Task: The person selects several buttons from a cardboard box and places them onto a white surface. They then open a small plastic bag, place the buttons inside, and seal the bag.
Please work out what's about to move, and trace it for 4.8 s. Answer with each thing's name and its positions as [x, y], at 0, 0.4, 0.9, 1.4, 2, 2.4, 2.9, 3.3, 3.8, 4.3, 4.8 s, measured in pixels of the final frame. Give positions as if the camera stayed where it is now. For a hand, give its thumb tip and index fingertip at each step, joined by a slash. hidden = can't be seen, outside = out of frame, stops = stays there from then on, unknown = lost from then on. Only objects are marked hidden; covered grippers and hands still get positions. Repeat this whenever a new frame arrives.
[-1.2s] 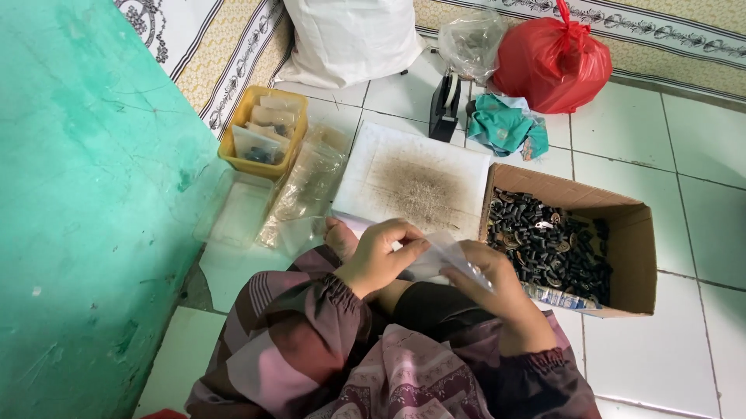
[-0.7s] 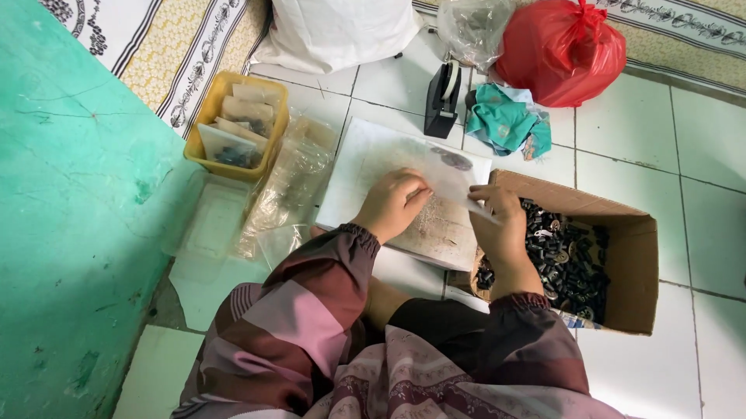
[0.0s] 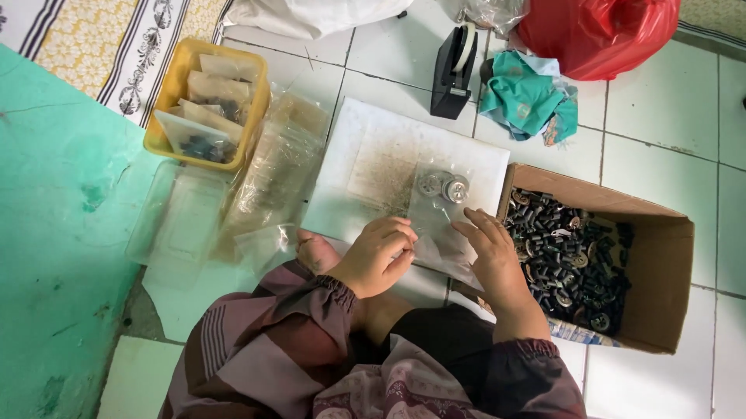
left hand: [413, 247]/[402, 253] [415, 259]/[430, 224] [413, 256]/[419, 248] [413, 230]/[420, 205] [422, 246]/[428, 220] [419, 242]/[418, 234] [423, 236]/[413, 242] [423, 237]/[418, 239] [422, 239]/[416, 242] [412, 241]/[414, 238] [421, 246]/[416, 238]
right hand: [477, 246]/[457, 223] [453, 247]/[455, 242] [447, 261]/[447, 248] [457, 238]/[455, 240] [446, 235]/[464, 246] [450, 234]/[461, 245] [460, 226]/[472, 232] [445, 257]/[445, 233] [446, 249]/[446, 244] [448, 246]/[445, 239] [447, 242]/[449, 236]

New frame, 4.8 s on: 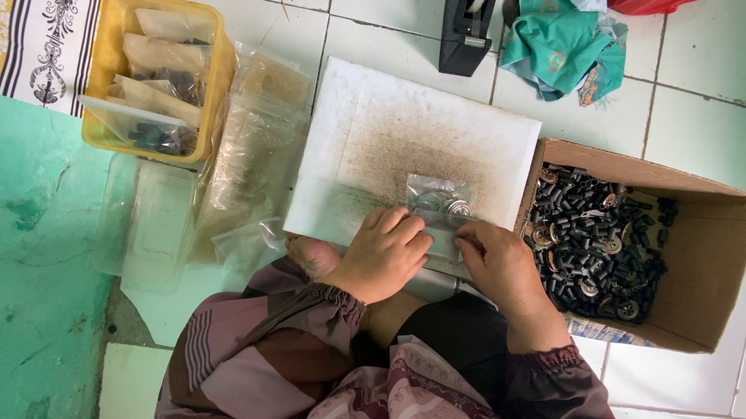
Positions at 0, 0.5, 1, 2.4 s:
left hand: [426, 251]/[421, 245] [427, 237]/[418, 248] [430, 237]/[423, 241] [410, 231]/[411, 217]

